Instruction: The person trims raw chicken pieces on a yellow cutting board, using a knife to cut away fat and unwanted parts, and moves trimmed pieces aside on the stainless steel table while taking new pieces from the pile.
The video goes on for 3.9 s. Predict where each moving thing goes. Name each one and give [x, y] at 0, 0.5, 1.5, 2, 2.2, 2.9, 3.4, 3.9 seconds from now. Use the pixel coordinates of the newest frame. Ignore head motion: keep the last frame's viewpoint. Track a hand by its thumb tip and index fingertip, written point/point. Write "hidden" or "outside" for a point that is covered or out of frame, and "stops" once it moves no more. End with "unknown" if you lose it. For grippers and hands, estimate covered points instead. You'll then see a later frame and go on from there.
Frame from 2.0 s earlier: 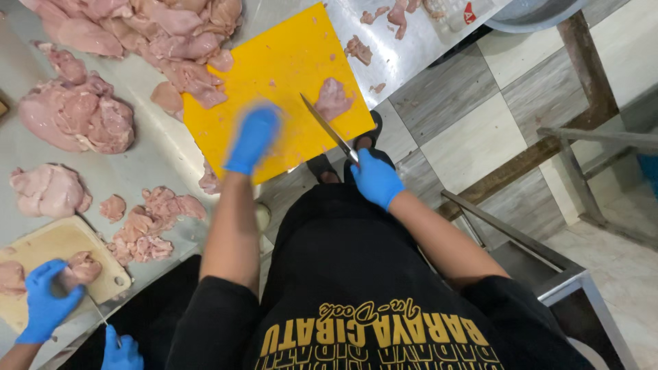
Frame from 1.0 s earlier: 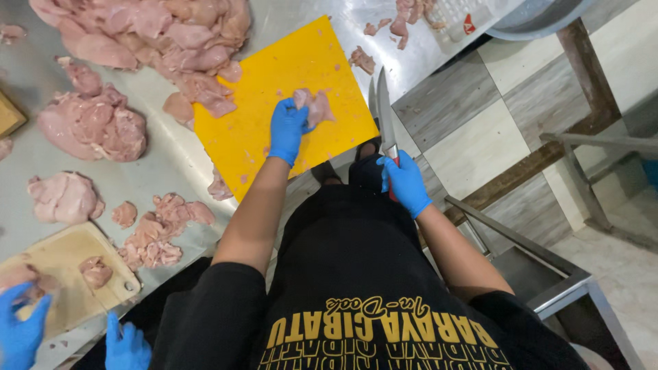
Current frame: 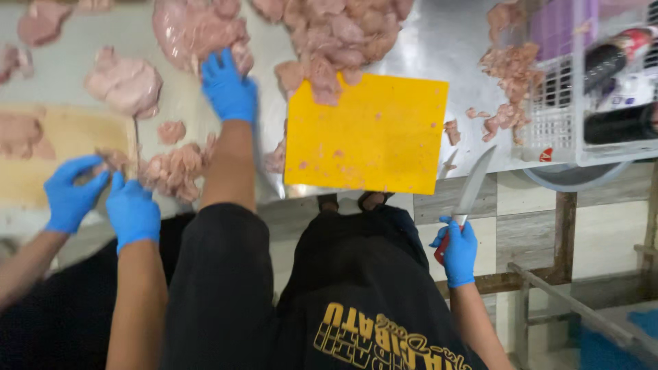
red-handled knife: [466, 200] [443, 195] [421, 167] [412, 179] [413, 201] [461, 113] stops
thick chicken breast piece: [218, 39] [250, 66] [423, 143] [421, 141] [427, 144] stops
cut chicken fillet: hidden hidden hidden hidden [391, 144] [378, 165] [381, 177] [379, 158]
left hand: [244, 74]/[222, 49] [227, 32]/[233, 45] [406, 143]/[398, 130] [401, 131]/[392, 121] [390, 128]/[385, 120] [381, 171]/[383, 142] [381, 182]/[394, 155] [384, 160]/[379, 156]
right hand: [452, 221]/[444, 218] [437, 220]/[429, 217] [426, 197]/[436, 194] [421, 223]/[431, 220] [425, 251]/[435, 251] [437, 150]/[449, 141] [378, 172]/[382, 170] [383, 159]/[381, 161]

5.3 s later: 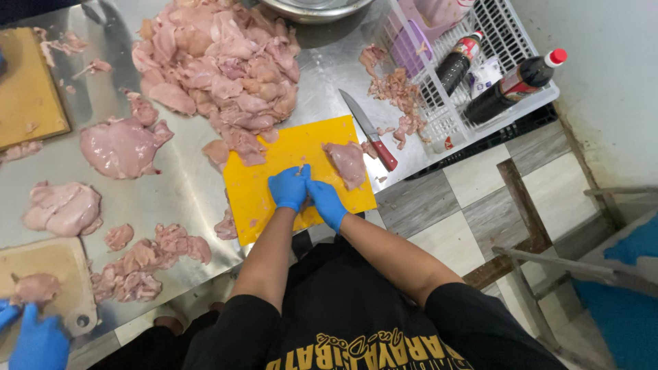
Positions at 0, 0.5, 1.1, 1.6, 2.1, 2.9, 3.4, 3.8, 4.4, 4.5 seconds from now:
red-handled knife: [369, 131] [369, 131] [369, 131] [369, 131] [369, 131] [369, 131] [369, 131] [369, 131] [354, 168] [346, 184]
cut chicken fillet: [302, 175] [308, 198] [314, 199] [320, 200] [336, 193] [358, 184] [309, 203] [319, 187] [323, 179] [319, 173]
chicken fat scrap: hidden hidden hidden hidden hidden [379, 165] [473, 117] hidden hidden hidden
left hand: [307, 168]/[303, 180] [313, 172]/[307, 185] [315, 177]/[319, 167] [335, 205]/[328, 194] [340, 190]/[329, 185] [362, 185]/[357, 184] [313, 195]/[313, 192] [306, 182]/[291, 179] [323, 181]/[318, 173] [322, 172]/[313, 159]
right hand: [308, 177]/[301, 190] [316, 199]/[318, 200] [313, 206]/[311, 205] [335, 193]/[326, 192] [352, 191]/[347, 187] [389, 163]/[384, 169] [482, 125]/[475, 126] [404, 130]/[407, 127] [370, 197]/[377, 194] [366, 211]/[373, 207]

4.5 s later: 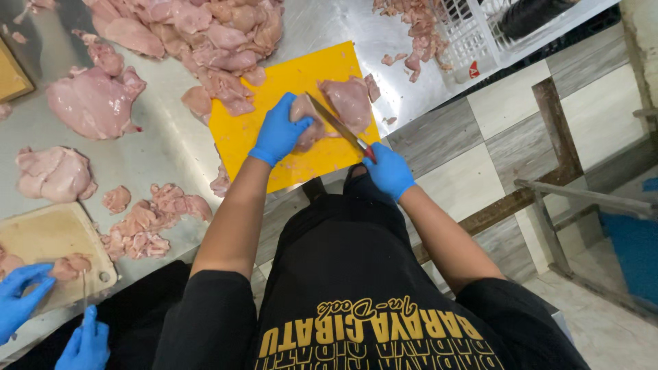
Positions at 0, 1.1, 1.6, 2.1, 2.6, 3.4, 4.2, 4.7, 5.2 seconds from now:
red-handled knife: [342, 129] [316, 124] [289, 107] [283, 117] [326, 182] [302, 148] [299, 143] [334, 137] [371, 140]
cut chicken fillet: [307, 121] [298, 106] [303, 99] [300, 103] [295, 110] [301, 113] [301, 114] [300, 115] [312, 113]
thin chicken slice: hidden hidden hidden hidden hidden [268, 129] [271, 141] [168, 102] hidden
left hand: [310, 120]/[300, 105] [279, 111]/[273, 121] [280, 110]/[276, 118] [280, 118]/[277, 120] [288, 122]/[268, 114] [268, 127]/[274, 134] [267, 144]/[271, 141] [169, 107]/[177, 104] [312, 118]/[309, 104]
right hand: [365, 159]/[373, 154] [338, 156]/[347, 156] [303, 143]/[316, 142] [295, 149]/[310, 150] [348, 201]/[361, 197] [320, 169]/[326, 162] [327, 164]/[332, 156] [354, 165]/[364, 163] [385, 170]/[396, 175]

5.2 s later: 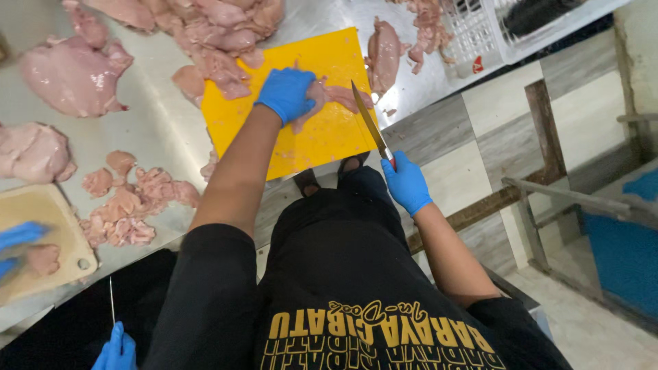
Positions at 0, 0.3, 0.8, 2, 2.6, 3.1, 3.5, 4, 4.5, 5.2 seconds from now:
red-handled knife: [374, 129] [384, 137] [365, 129] [309, 142] [311, 145] [363, 174] [377, 185] [382, 181] [392, 141] [349, 113]
cut chicken fillet: [313, 99] [311, 104] [305, 120] [302, 119] [303, 119] [312, 125] [312, 125] [311, 131] [340, 112] [348, 103]
narrow chicken strip: [350, 98] [350, 98] [350, 98] [350, 98] [350, 98] [350, 98] [350, 46] hidden hidden hidden
left hand: [312, 103]/[309, 89] [313, 114]/[301, 111] [287, 133]/[275, 132] [282, 135]/[274, 135] [275, 131]/[270, 134] [315, 69]/[307, 48] [353, 46]/[347, 40] [305, 138]/[299, 121] [317, 105]/[308, 109] [335, 109]/[328, 114]
right hand: [384, 161]/[395, 167] [392, 169]/[399, 173] [373, 160]/[380, 165] [332, 167]/[338, 160] [334, 173]/[338, 164] [385, 198]/[393, 193] [397, 209]/[405, 206] [407, 204]/[416, 201] [394, 169]/[395, 172] [351, 143]/[356, 148]

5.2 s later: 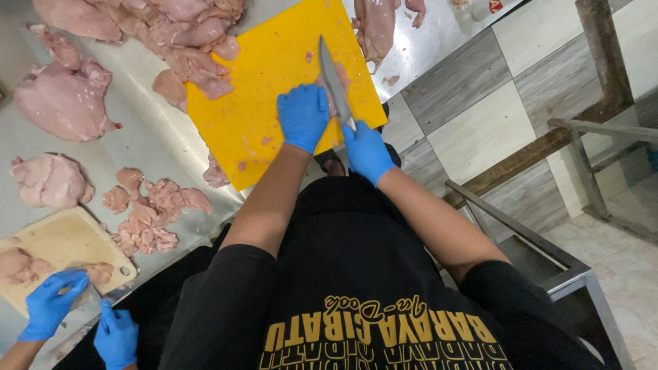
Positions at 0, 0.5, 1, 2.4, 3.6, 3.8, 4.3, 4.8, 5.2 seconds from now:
red-handled knife: [338, 92] [336, 116] [328, 125] [360, 126] [321, 87] [334, 116] [386, 169] [364, 125] [363, 121]
cut chicken fillet: [333, 84] [329, 85] [326, 94] [320, 93] [325, 89] [326, 94] [321, 99] [316, 101] [308, 106]
left hand: [321, 92]/[315, 99] [319, 94]/[314, 102] [310, 93]/[304, 103] [318, 94]/[313, 99] [321, 93]/[311, 93] [318, 94]/[311, 94] [311, 103]/[305, 96] [291, 99]/[290, 94] [293, 105]/[288, 101]
right hand: [345, 127]/[352, 130] [346, 150]/[347, 158] [337, 155]/[346, 157] [376, 157]/[386, 158] [336, 126]/[347, 128] [344, 145]/[356, 144] [403, 192]/[415, 193] [382, 168]/[392, 159] [377, 171]/[382, 161]

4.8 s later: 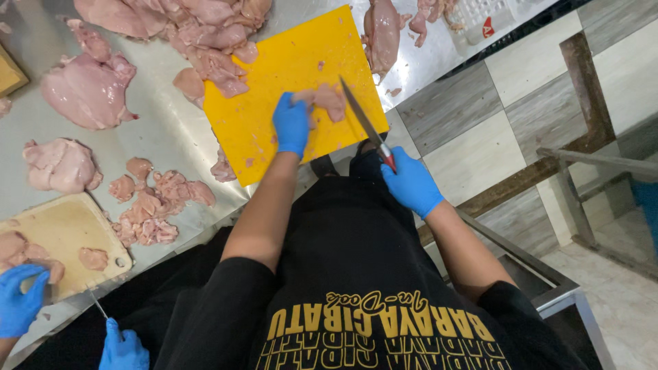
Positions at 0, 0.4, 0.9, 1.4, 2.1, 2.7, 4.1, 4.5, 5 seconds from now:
red-handled knife: [369, 125] [369, 119] [327, 129] [423, 107] [438, 130] [380, 110] [343, 100] [328, 84] [323, 98]
thick chicken breast piece: [382, 36] [382, 36] [382, 36] [382, 36] [391, 38] [340, 84] [341, 81] [347, 75] [343, 78]
cut chicken fillet: [326, 102] [318, 106] [318, 104] [301, 30] hidden hidden hidden hidden hidden
left hand: [302, 99]/[301, 95] [304, 104]/[300, 101] [295, 113]/[293, 113] [304, 21]/[299, 18] [389, 24]/[387, 8] [304, 109]/[292, 118] [301, 60]/[303, 64] [320, 79]/[314, 87] [315, 80]/[309, 91]
right hand: [384, 165]/[393, 158] [380, 166]/[385, 158] [353, 157]/[358, 151] [421, 144]/[423, 143] [443, 162]/[450, 160] [391, 148]/[394, 154] [351, 136]/[361, 139] [334, 119]/[344, 121] [329, 133]/[337, 133]

